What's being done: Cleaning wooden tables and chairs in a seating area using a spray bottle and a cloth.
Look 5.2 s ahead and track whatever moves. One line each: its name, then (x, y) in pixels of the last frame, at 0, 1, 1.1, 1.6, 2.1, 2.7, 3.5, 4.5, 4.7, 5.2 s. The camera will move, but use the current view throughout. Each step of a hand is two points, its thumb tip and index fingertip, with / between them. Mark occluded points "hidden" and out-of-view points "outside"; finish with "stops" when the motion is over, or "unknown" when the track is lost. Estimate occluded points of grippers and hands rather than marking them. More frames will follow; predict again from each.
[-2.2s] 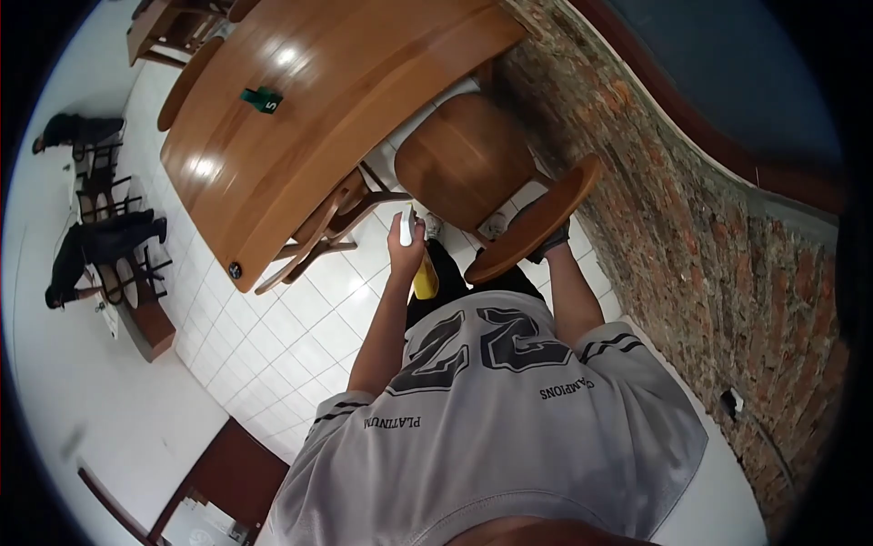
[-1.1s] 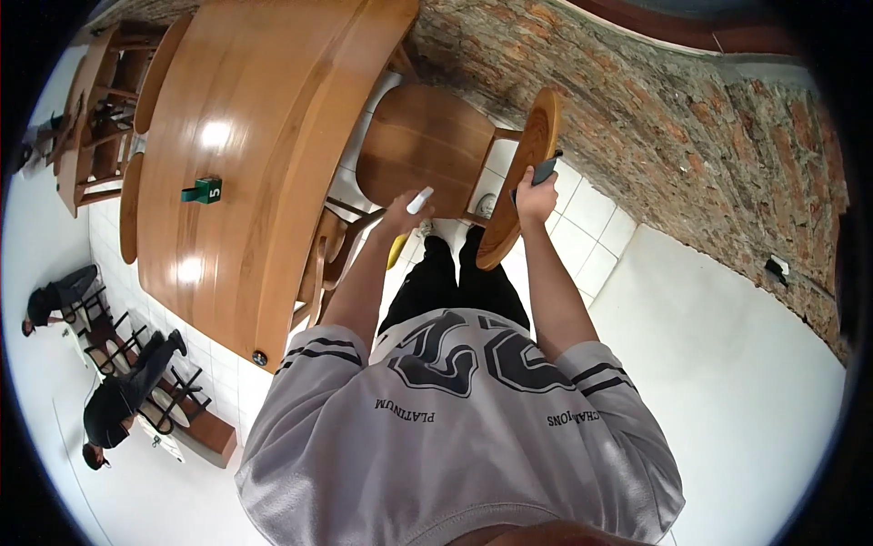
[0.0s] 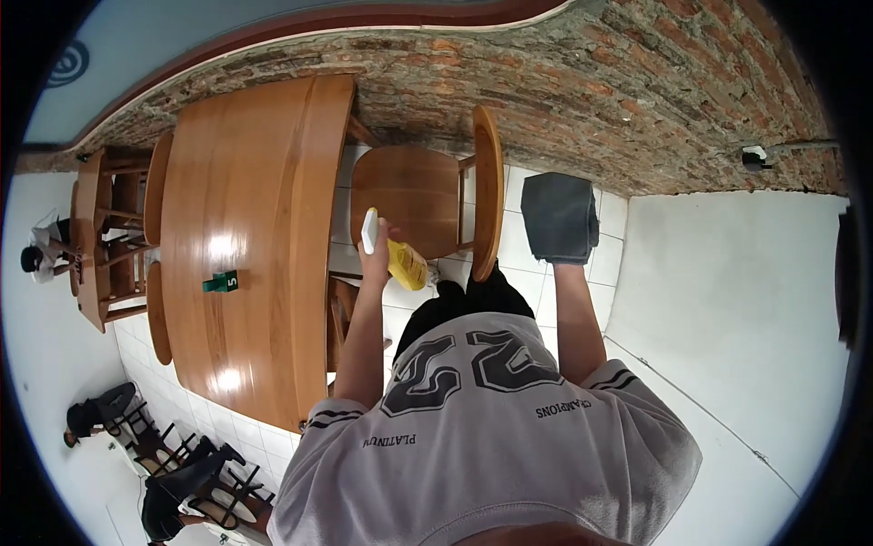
yellow spray bottle: (394, 254) (348, 224) (351, 225) (351, 230) (350, 227) (343, 221) (339, 224) (346, 221) (345, 221) (350, 226)
dark gray cloth: (559, 218) (498, 148) (494, 123) (491, 132) (492, 270) (527, 206) (496, 264) (526, 260) (513, 239) (479, 194)
left hand: (391, 226)/(390, 223) (357, 216)/(347, 209) (357, 219)/(348, 213) (355, 220)/(349, 217) (355, 222)/(351, 216) (349, 218)/(341, 204) (345, 221)/(336, 205) (352, 217)/(346, 205) (352, 218)/(345, 206) (355, 223)/(349, 212)
right hand: (591, 208)/(563, 183) (492, 164)/(510, 126) (486, 130)/(495, 104) (485, 127)/(488, 118) (483, 296)/(490, 289) (525, 186)/(506, 167) (517, 245)/(511, 239) (504, 234)/(497, 229) (517, 217)/(514, 217) (516, 181)/(504, 183)

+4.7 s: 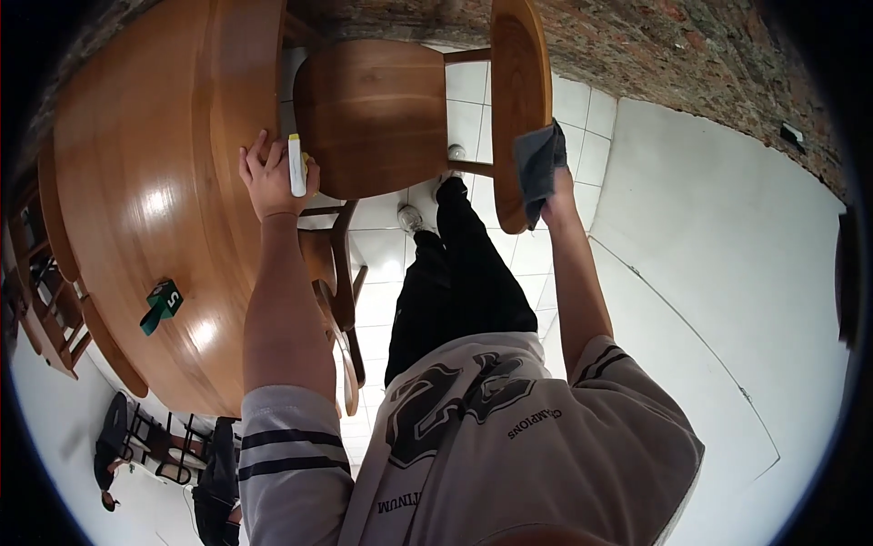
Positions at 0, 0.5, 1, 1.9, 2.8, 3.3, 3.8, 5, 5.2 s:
yellow spray bottle: (299, 167) (307, 173) (312, 183) (310, 186) (309, 186) (308, 186) (301, 178) (291, 169) (293, 170)
dark gray cloth: (537, 167) (484, 102) (542, 91) (521, 14) (487, 27) (545, 36) (537, 61) (549, 132) (479, 129)
left hand: (308, 161)/(294, 145) (314, 166)/(302, 152) (316, 172)/(306, 165) (314, 174)/(306, 162) unknown
right hand: (546, 141)/(535, 136) (539, 91)/(516, 89) (545, 63)/(545, 60) (513, 13)/(517, 4) (529, 12)/(516, 26) (547, 10)/(532, 14) (532, 61)/(542, 39) (539, 115)/(523, 124) (534, 114)/(515, 130)

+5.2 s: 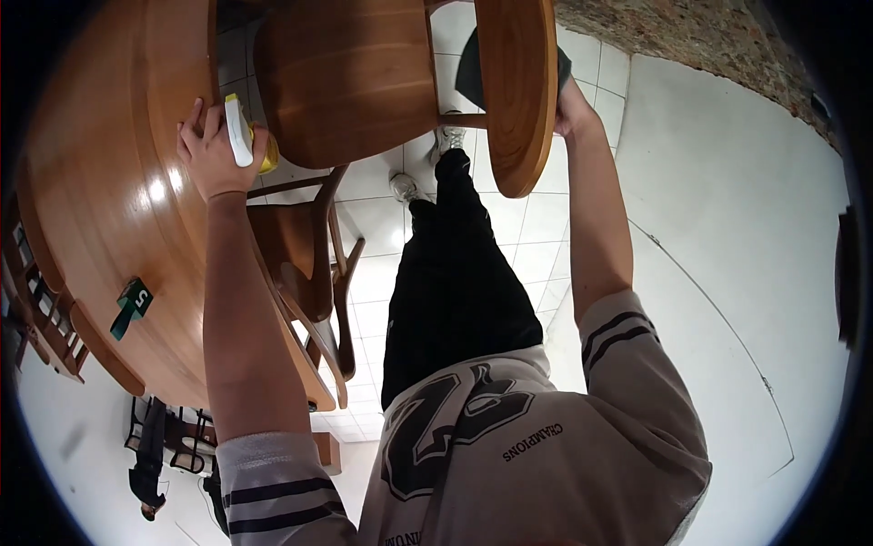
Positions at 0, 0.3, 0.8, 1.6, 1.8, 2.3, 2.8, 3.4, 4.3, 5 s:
yellow spray bottle: (248, 136) (256, 133) (253, 131) (255, 133) (260, 136) (260, 147) (266, 151) (265, 140) (256, 129) (250, 134)
dark gray cloth: (475, 71) (549, 133) (499, 175) (640, 140) (499, 39) (318, 44) (324, 52) (327, 47) (329, 84) (396, 99)
left hand: (253, 123)/(234, 108) (259, 129)/(237, 110) (261, 126)/(247, 114) (262, 130)/(248, 114) (266, 131)/(255, 117) (269, 136)/(258, 127) (275, 135)/(259, 131) (274, 123)/(258, 118) (263, 123)/(253, 111) (258, 126)/(246, 115)
right hand: (541, 49)/(520, 72) (538, 146)/(541, 130) (515, 170)/(511, 163) (691, 127)/(639, 48) (550, 19)/outside (327, 73)/(315, 53) (315, 67)/(307, 53) (318, 81)/(303, 68) (299, 125)/(284, 108) (373, 97)/(384, 68)

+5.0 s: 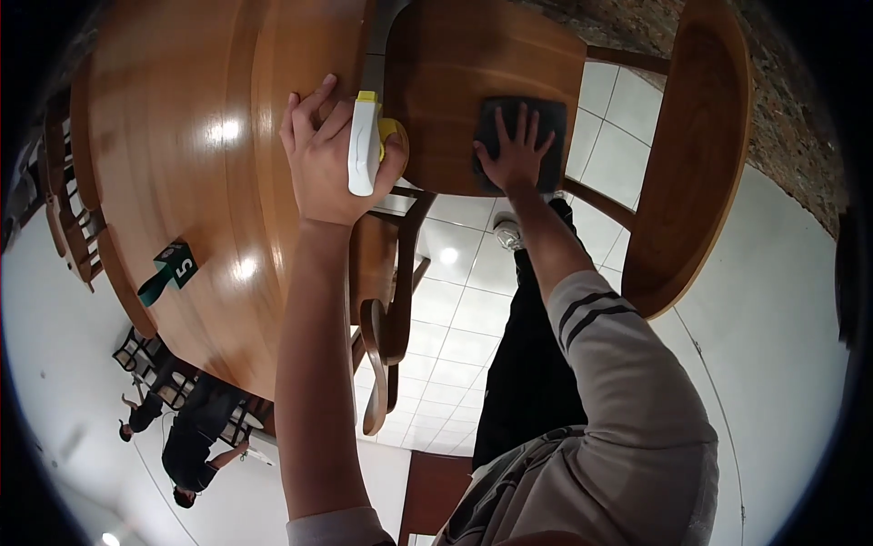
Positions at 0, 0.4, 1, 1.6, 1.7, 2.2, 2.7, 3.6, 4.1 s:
dark gray cloth: (520, 143) (551, 62) (443, 40) (469, 168) (494, 167) (562, 101) (524, 60) (434, 169) (535, 175)
left hand: (386, 137)/(373, 117) (388, 140)/(376, 119) (397, 135)/(385, 118) (379, 153)/(368, 128) (377, 153)/(367, 130) (379, 148)/(369, 124) (373, 155)/(365, 123) (381, 150)/(366, 117) (379, 141)/(362, 110)
right hand: (496, 131)/(517, 105) (509, 59)/(527, 27) (390, 64)/(382, 36) (446, 205)/(434, 170) (461, 201)/(464, 159) (563, 74)/(584, 84) (491, 58)/(496, 33) (412, 201)/(394, 189) (529, 202)/(515, 175)

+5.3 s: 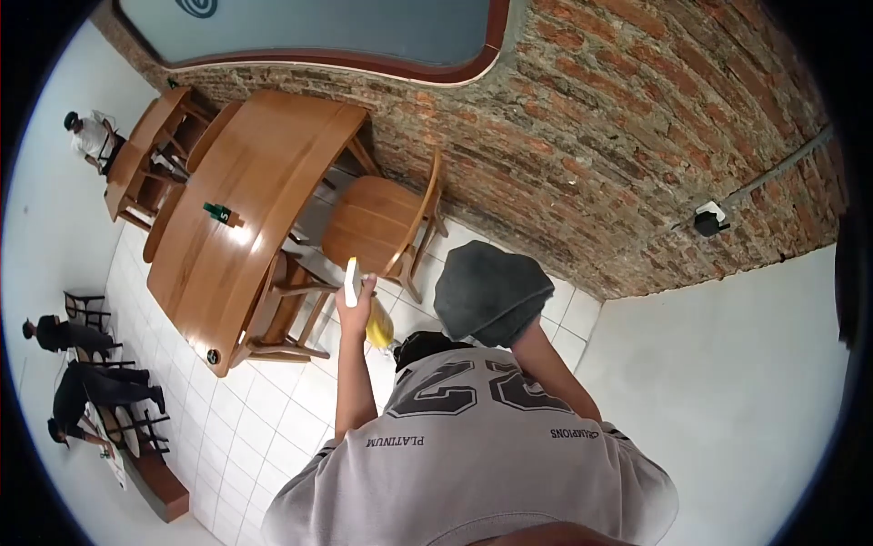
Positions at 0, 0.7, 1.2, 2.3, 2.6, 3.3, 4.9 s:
yellow spray bottle: (368, 307) (508, 266) (487, 205) (487, 192) (480, 188) (427, 171) (388, 300)
dark gray cloth: (491, 292) (555, 269) (505, 187) (461, 168) (454, 168) (410, 155) (427, 215)
left hand: (372, 277)/(371, 287) (532, 266)/(528, 258) (501, 207)/(496, 193) (498, 190)/(489, 185) (492, 183)/(482, 182) (434, 163)/(426, 159) (381, 279)/(384, 292)
right hand: (460, 307)/(461, 268) (526, 260)/(530, 233) (519, 172)/(494, 163) (458, 160)/(437, 166) (452, 165)/(432, 167) (422, 135)/(398, 145) (405, 206)/(413, 218)

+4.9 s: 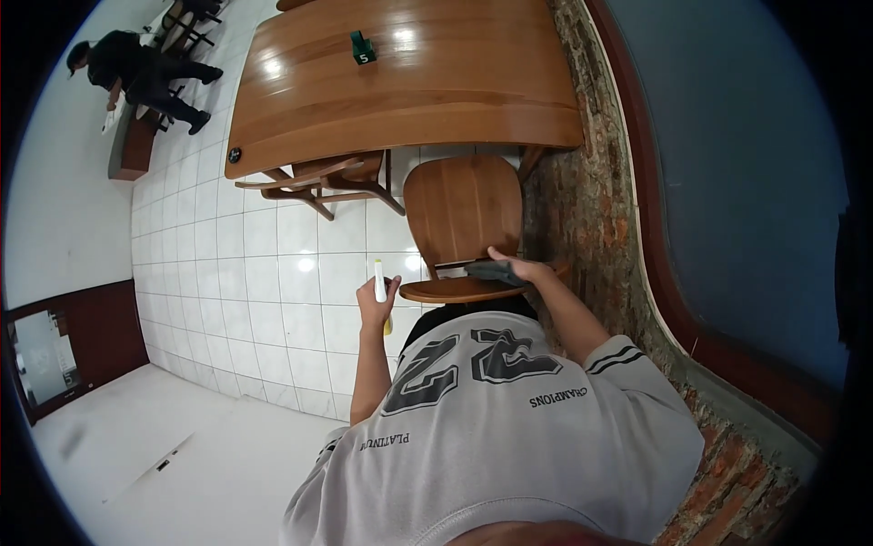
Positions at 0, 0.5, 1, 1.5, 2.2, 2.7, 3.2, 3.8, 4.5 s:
yellow spray bottle: (383, 296) (397, 302) (394, 307) (397, 302) (379, 275) (384, 228) (378, 202) (378, 202) (389, 194)
dark gray cloth: (496, 273) (532, 277) (537, 274) (535, 264) (534, 231) (529, 196) (525, 185) (522, 174) (530, 177)
wooden chair: (467, 239) (471, 233) (468, 236) (466, 229) (463, 206) (468, 190) (466, 190) (461, 183) (473, 183)
left hand: (399, 277)/(391, 284) (408, 286)/(402, 287) (406, 287)/(404, 286) (403, 278)/(401, 281) (388, 245)/(386, 251) (394, 199)/(390, 204) (391, 178)/(390, 181) (390, 177)/(388, 181) (401, 165)/(396, 173)
right hand: (494, 247)/(489, 256) (518, 272)/(528, 266) (542, 264)/(547, 266) (539, 259)/(547, 261) (528, 227)/(543, 229) (533, 196)/(543, 202) (527, 183)/(541, 190) (524, 168)/(538, 169) (529, 168)/(543, 166)

